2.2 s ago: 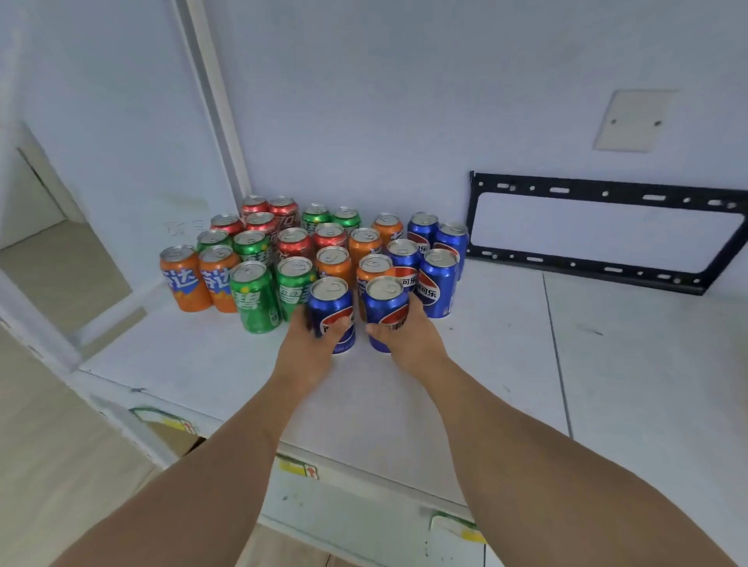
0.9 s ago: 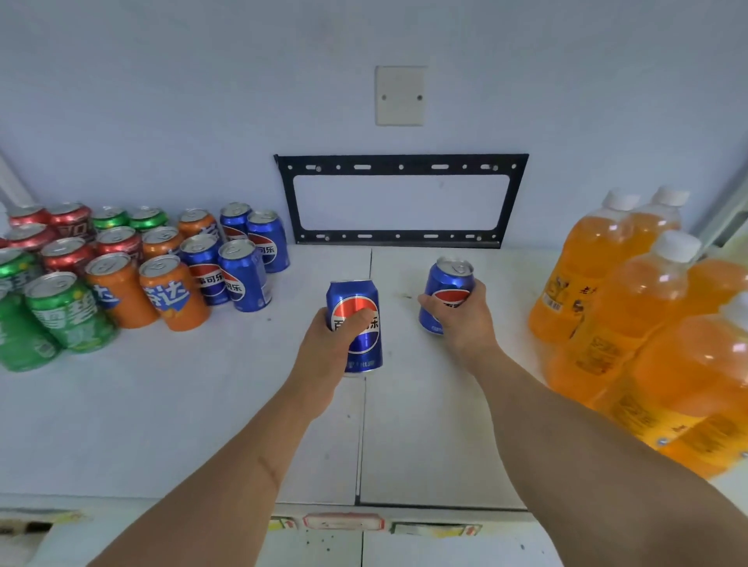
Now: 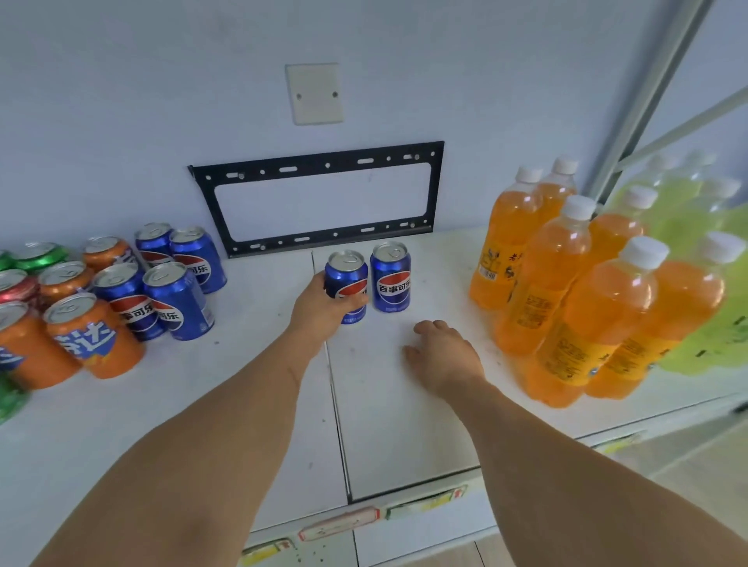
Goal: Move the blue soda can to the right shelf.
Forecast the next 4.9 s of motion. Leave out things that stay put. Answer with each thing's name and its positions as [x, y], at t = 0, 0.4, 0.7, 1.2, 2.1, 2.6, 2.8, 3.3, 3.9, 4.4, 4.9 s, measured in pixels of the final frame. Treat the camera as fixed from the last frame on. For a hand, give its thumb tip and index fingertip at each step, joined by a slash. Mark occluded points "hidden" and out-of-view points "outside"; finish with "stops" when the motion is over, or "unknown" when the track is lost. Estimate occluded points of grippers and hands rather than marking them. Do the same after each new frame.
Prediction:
blue Pepsi can: [127, 300] [127, 300] [127, 300] [127, 300] [160, 286] [313, 344] [345, 344] [352, 327] [352, 319] stops
blue Pepsi can: [178, 302] [178, 302] [178, 302] [175, 298] [264, 321] [412, 364] [434, 372] [435, 361] [406, 323] [405, 315] [405, 315]
left hand: [369, 300]/[344, 276] [299, 324]/[274, 301] [166, 354]/[141, 338] [100, 280]/[83, 252] [172, 270]/[169, 251] [323, 322]/[295, 301] [362, 326]/[334, 301] [377, 320]/[349, 285] [357, 355]/[339, 333] [284, 410]/[271, 390] [129, 416]/[125, 396]
right hand: [409, 342]/[416, 324] [361, 354]/[367, 335] [249, 367]/[259, 338] [147, 317]/[195, 276] [231, 329]/[264, 302] [393, 367]/[411, 343] [414, 379]/[434, 347] [416, 369]/[439, 335] [389, 341]/[406, 300] [403, 379]/[433, 351] [217, 401]/[235, 372]

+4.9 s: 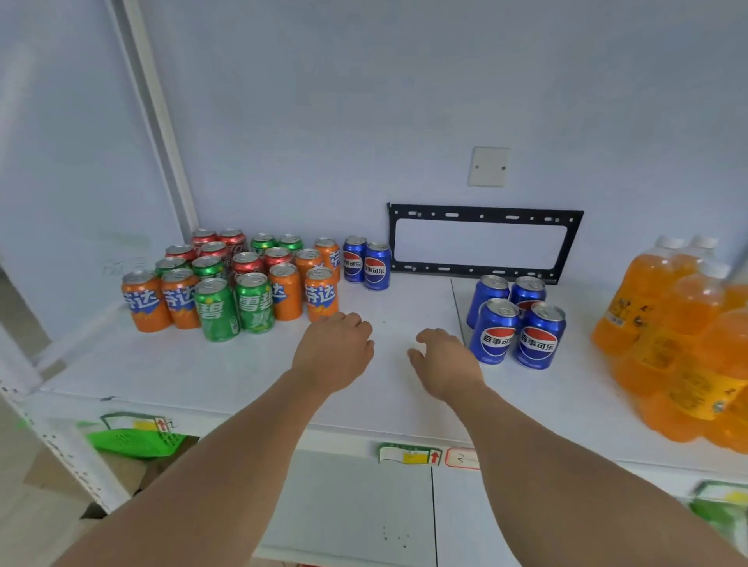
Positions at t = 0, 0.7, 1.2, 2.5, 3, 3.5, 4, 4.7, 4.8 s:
blue Pepsi can: [354, 258] [354, 258] [357, 257] [444, 344] [514, 381] [516, 371] stops
blue Pepsi can: [376, 265] [378, 266] [384, 273] [517, 399] [610, 420] [603, 414] [565, 381] [562, 373] [562, 373]
left hand: [372, 333]/[363, 325] [355, 248]/[346, 220] [363, 257]/[362, 245] [473, 331]/[446, 317] [542, 379]/[513, 349] [546, 383]/[514, 344] [508, 394]/[490, 365] [419, 435]/[409, 430] [376, 448]/[373, 442]
right hand: [412, 345]/[418, 334] [370, 265]/[398, 252] [369, 273]/[387, 261] [500, 395]/[525, 379] [600, 425]/[618, 397] [593, 422]/[609, 391] [555, 393]/[564, 360] [518, 444]/[527, 418] [479, 443]/[484, 412]

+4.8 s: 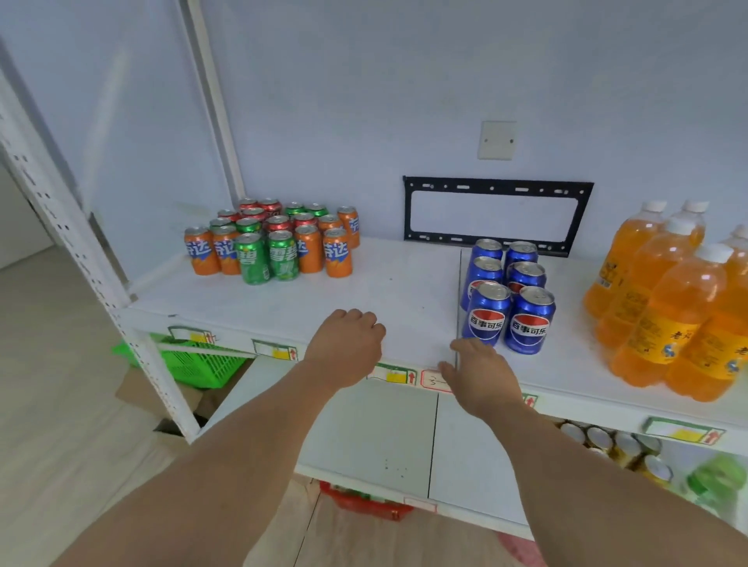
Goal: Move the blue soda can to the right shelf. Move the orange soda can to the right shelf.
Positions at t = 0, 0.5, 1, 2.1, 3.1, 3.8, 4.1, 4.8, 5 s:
orange Fanta can: [309, 248] [309, 248] [310, 244] [343, 225] [363, 246] [384, 245] stops
orange Fanta can: [337, 253] [337, 253] [339, 251] [399, 256] [418, 254] [421, 244] stops
left hand: [360, 355]/[358, 350] [296, 297]/[295, 295] [305, 241]/[294, 219] [350, 219]/[344, 199] [372, 236]/[368, 225] [395, 247]/[392, 228] [396, 249]/[393, 229] [314, 220]/[308, 218] [326, 219]/[315, 214]
right hand: [442, 358]/[452, 340] [342, 301]/[355, 281] [331, 253]/[355, 237] [392, 246]/[407, 247] [406, 254]/[430, 245] [412, 283]/[425, 275] [407, 285]/[421, 276] [339, 223]/[355, 224] [342, 193]/[362, 199]

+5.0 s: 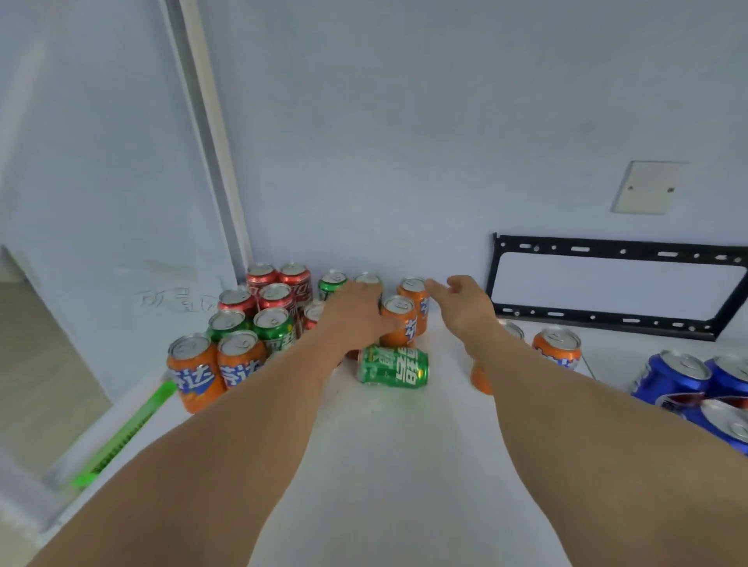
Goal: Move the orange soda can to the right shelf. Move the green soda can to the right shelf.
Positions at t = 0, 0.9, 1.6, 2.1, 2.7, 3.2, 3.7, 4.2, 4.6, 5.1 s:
orange Fanta can: [397, 320] [397, 321] [406, 361] [446, 445] [469, 447] [508, 429] [516, 422] [519, 412] stops
orange Fanta can: [414, 303] [421, 295] [471, 311] [553, 446] [582, 427] stops
green Sprite can: [286, 389] [286, 389] [286, 389] [286, 389] [286, 389] [286, 389] [286, 389] [286, 389] [291, 374] [297, 383]
left hand: [402, 319]/[378, 304] [414, 322]/[394, 303] [418, 345]/[411, 316] [485, 426]/[461, 400] [507, 431]/[471, 397] [541, 446]/[518, 393] [547, 439]/[517, 382] [413, 411]/[390, 372] [325, 379]/[255, 346] [319, 400]/[288, 363]
right hand: [428, 277]/[448, 278] [406, 276]/[418, 286] [455, 264]/[478, 274] [515, 419]/[550, 396] [552, 418]/[590, 391] [579, 509]/[588, 481] [560, 518]/[563, 479] [444, 468]/[452, 435] [391, 350]/[429, 378] [381, 336]/[412, 365]

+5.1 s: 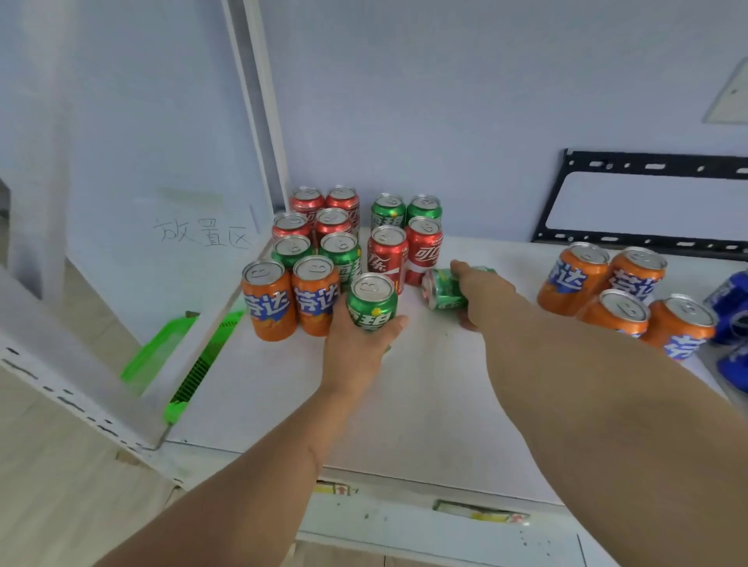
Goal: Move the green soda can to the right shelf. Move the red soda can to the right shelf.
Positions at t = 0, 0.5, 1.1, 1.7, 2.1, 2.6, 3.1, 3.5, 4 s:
green Sprite can: [372, 304] [368, 330] [394, 434] [386, 412] [419, 407] [434, 402] stops
green Sprite can: [450, 288] [485, 297] [539, 399] [517, 408] stops
left hand: [405, 318]/[364, 284] [403, 327]/[372, 302] [448, 442]/[394, 406] [426, 420]/[385, 381] [461, 435]/[424, 385] [471, 435]/[437, 375] [443, 323]/[418, 311] [421, 252]/[395, 240] [412, 264]/[383, 228]
right hand: [450, 257]/[474, 287] [493, 277]/[488, 284] [528, 385]/[552, 371] [488, 412]/[538, 373] [517, 495]/[537, 473] [523, 515]/[543, 480] [553, 357]/[554, 339] [470, 258]/[490, 236] [413, 262]/[417, 226]

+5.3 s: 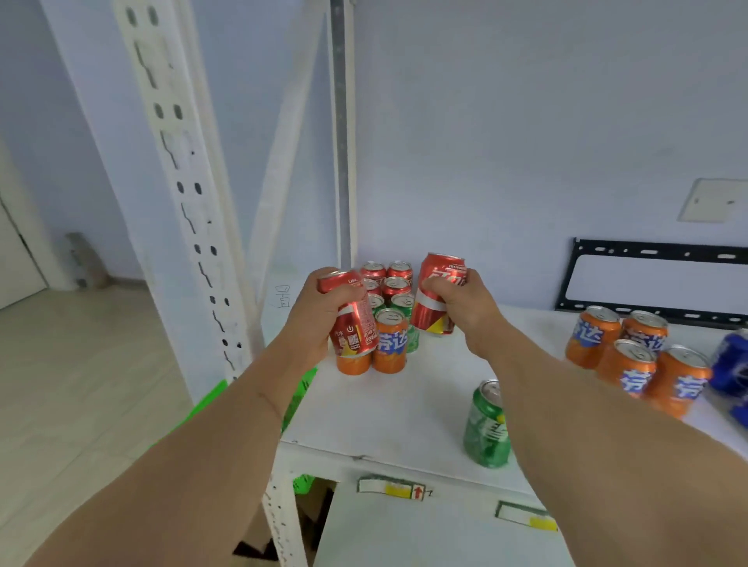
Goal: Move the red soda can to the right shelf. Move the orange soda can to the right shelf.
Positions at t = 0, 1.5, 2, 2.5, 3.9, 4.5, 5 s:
red Coca-Cola can: [348, 313] [344, 396] stops
red Coca-Cola can: [437, 293] [402, 405] stops
orange Fanta can: [353, 361] [353, 361] [353, 361] [359, 331] [408, 294] [601, 340] [644, 425]
orange Fanta can: [390, 340] [390, 340] [390, 340] [390, 340] [470, 297] [707, 360] outside
left hand: [368, 296]/[350, 275] [364, 397]/[353, 358] [368, 373]/[363, 340] [372, 318]/[357, 304] [430, 286]/[418, 261] [671, 332]/[627, 292] [740, 421]/[686, 386]
right hand: [425, 283]/[440, 276] [395, 446]/[425, 439] [407, 412]/[417, 404] [401, 313]/[429, 303] [460, 283]/[477, 275] [699, 329]/[694, 325] [733, 428]/[736, 403]

